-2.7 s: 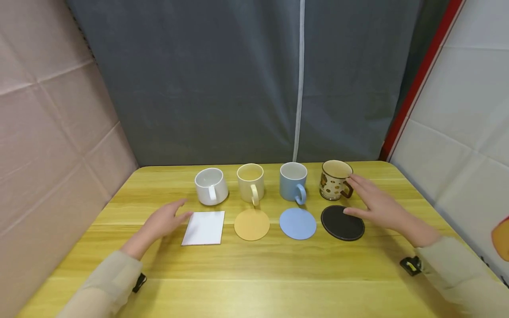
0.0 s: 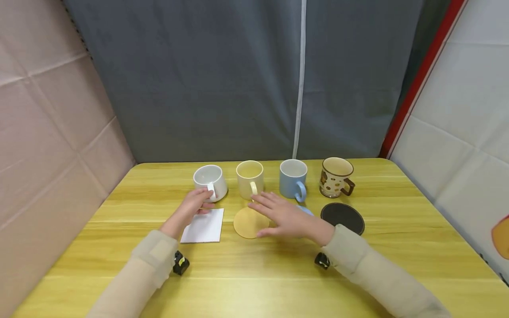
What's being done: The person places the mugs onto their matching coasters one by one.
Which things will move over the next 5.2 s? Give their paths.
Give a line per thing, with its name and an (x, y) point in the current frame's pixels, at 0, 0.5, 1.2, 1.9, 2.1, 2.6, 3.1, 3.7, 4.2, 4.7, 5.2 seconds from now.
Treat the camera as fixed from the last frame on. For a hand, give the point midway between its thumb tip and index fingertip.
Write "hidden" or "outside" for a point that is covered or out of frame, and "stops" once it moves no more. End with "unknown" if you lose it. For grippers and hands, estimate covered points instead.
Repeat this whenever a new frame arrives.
left hand: (211, 192) (211, 193) (211, 193) (211, 194) (210, 194) (210, 194) (212, 194) (207, 193) (201, 189) (201, 191) (198, 192)
right hand: (252, 221) (242, 228) (227, 240) (218, 247) (217, 248) (214, 252) stops

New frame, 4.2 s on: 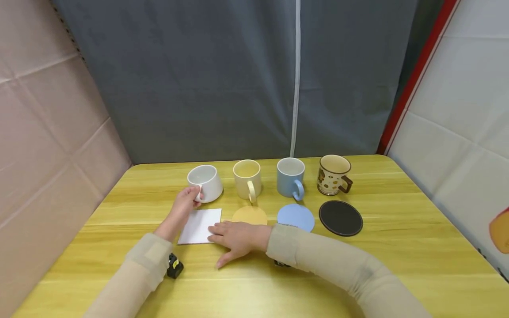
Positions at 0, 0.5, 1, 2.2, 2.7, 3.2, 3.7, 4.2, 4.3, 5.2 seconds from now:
white mug: (205, 184) (206, 184) (204, 186) (198, 193) (198, 198) (195, 203) (195, 208) (195, 208) (195, 209) (195, 213)
left hand: (198, 190) (198, 191) (195, 193) (186, 202) (185, 207) (181, 213) (180, 218) (178, 219) (178, 220) (178, 226)

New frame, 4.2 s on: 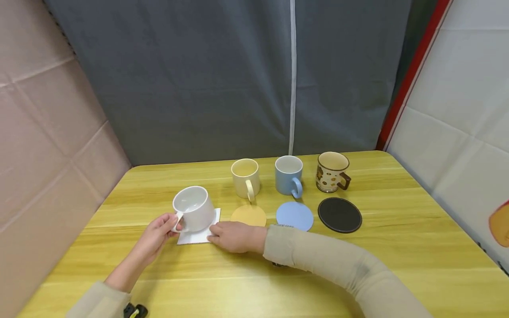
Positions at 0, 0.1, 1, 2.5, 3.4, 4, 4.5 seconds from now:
left hand: (177, 220) (177, 220) (177, 226) (169, 221) (165, 204) (185, 184) (228, 182)
right hand: (210, 242) (210, 243) (211, 243) (218, 248) (248, 240) (257, 243) (259, 245)

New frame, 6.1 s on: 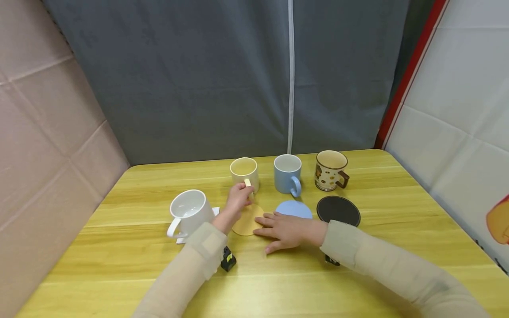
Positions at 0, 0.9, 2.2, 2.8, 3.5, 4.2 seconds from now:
pale yellow mug: (244, 177) (244, 177) (242, 179) (242, 181) (240, 189) (239, 194)
left hand: (253, 189) (247, 186) (240, 189) (236, 193) (233, 203) (229, 209)

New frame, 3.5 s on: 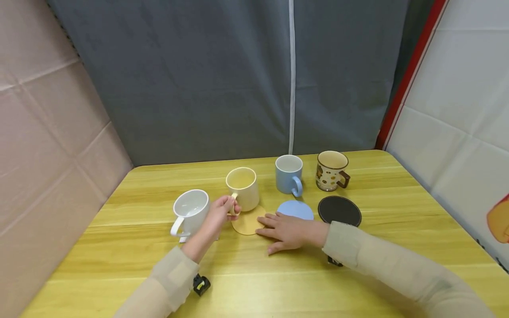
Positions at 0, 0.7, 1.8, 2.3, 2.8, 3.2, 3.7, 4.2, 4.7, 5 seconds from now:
pale yellow mug: (243, 189) (241, 193) (244, 202) stops
left hand: (235, 202) (232, 208) (234, 217) (235, 219) (236, 221) (236, 222) (236, 221) (232, 216) (226, 208) (224, 203)

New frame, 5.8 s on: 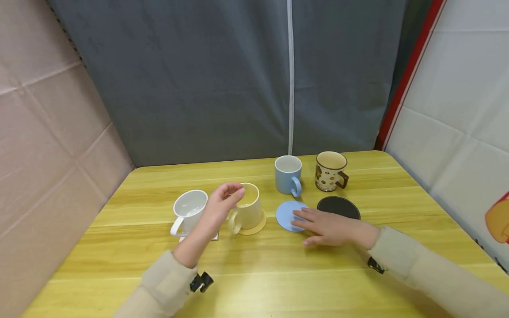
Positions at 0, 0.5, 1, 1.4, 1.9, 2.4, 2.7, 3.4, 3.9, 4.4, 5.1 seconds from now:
left hand: (242, 189) (271, 186) (290, 187) (296, 188) (298, 187) (302, 186) (303, 187) (301, 186) (295, 188) (289, 186) (288, 186)

